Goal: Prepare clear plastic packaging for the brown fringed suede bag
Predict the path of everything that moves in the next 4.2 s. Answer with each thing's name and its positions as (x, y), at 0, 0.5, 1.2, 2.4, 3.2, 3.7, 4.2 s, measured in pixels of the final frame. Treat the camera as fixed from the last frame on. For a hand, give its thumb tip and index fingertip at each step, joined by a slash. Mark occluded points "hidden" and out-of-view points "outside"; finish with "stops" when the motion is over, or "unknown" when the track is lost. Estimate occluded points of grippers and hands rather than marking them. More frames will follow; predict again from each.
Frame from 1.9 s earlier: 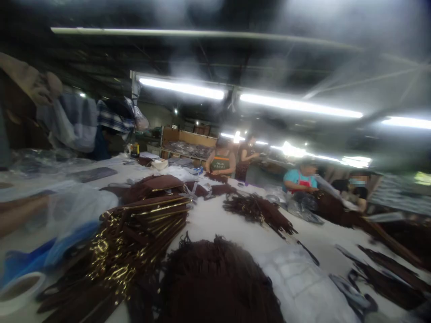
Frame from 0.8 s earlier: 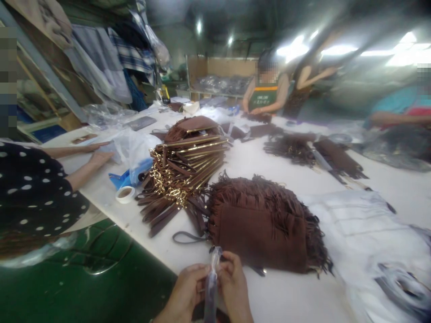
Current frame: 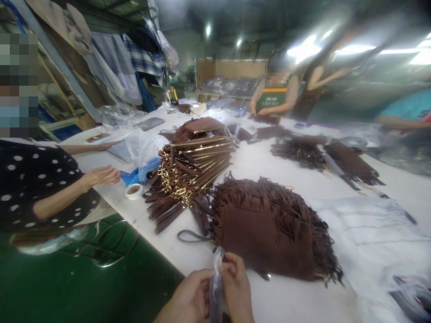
brown fringed suede bag: (271, 231) (271, 231) (271, 231) (292, 250) (348, 285) outside hidden
narrow clear plastic sleeve: (216, 287) (216, 292) (214, 298) (210, 307) (225, 296) hidden hidden
left hand: (215, 272)/(218, 280) (217, 272)/(216, 279) (220, 281)/(219, 290) (217, 265)/(221, 276) (256, 295)/(248, 301) unknown
right hand: (223, 266)/(227, 258) (222, 268)/(226, 260) (222, 274)/(226, 261) (265, 271)/(265, 276) (273, 275)/(266, 275) outside unknown

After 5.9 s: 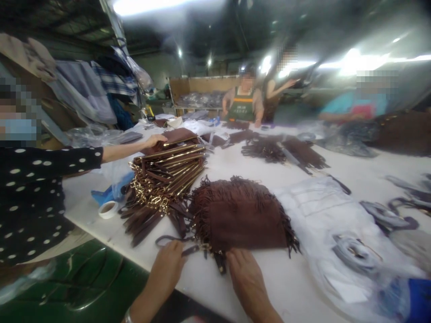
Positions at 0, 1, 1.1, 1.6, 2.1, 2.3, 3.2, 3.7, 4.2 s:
small clear plastic sleeve: hidden hidden hidden hidden hidden hidden (344, 319) (339, 312) (333, 318)
right hand: (234, 260)/(229, 251) outside/(347, 318) outside/(349, 305) outside/(349, 318) outside outside outside outside outside

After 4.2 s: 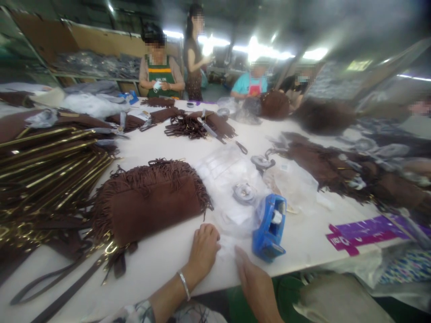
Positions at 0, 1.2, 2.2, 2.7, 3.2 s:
small clear plastic sleeve: (228, 247) (171, 277) outside outside outside
left hand: (218, 245)/(220, 242) (165, 254)/(168, 262) (94, 308)/(92, 322) unknown
right hand: (242, 263)/(238, 249) (175, 274)/(181, 278) outside/(111, 320) unknown

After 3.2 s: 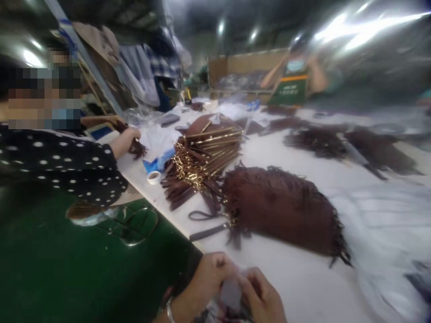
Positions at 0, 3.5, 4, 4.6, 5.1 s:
small clear plastic sleeve: (230, 291) (222, 285) (234, 233) (246, 239) (244, 245)
left hand: (240, 271)/(235, 276) (228, 268)/(221, 277) (232, 234)/(231, 235) (250, 241)/(245, 243) (243, 250)/(238, 252)
right hand: (243, 281)/(248, 295) (246, 279)/(247, 292) (260, 232)/(261, 237) (270, 233)/(267, 233) (247, 233)/(243, 243)

